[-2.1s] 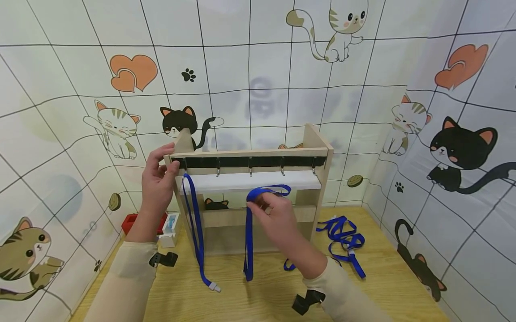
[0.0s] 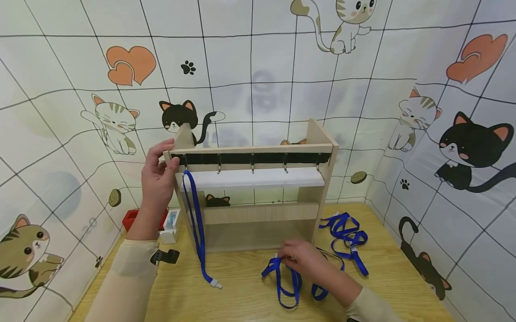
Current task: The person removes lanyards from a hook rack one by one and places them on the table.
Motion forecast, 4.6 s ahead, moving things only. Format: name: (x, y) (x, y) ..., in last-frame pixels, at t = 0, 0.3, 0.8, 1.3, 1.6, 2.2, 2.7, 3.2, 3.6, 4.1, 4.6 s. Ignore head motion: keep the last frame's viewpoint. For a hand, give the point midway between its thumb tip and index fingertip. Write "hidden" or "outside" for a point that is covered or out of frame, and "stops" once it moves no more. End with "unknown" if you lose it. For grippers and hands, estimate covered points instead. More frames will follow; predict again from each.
blue lanyard with white clip: (281, 281) (280, 283) (277, 281) (266, 286) stops
blue lanyard with white clip: (198, 227) (198, 227) (198, 227) (198, 227) (198, 227) (198, 227) (195, 230) (193, 231) (195, 228) (197, 224) (215, 218)
right hand: (283, 261) (285, 269) (287, 274) (278, 261) (257, 242) (203, 209) (190, 209) (190, 208) (192, 204) (197, 196) (215, 189)

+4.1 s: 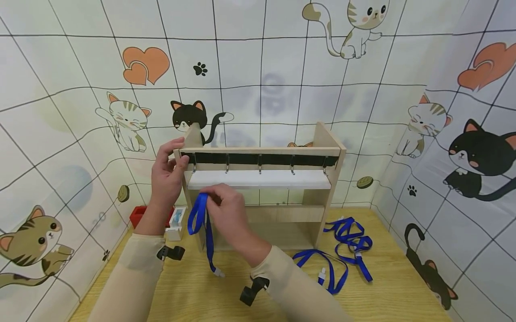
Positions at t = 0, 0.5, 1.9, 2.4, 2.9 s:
blue lanyard with white clip: (204, 222) (223, 217) (230, 242) (233, 262) (232, 274)
right hand: (205, 195) (223, 188) (230, 216) (229, 235) (225, 253)

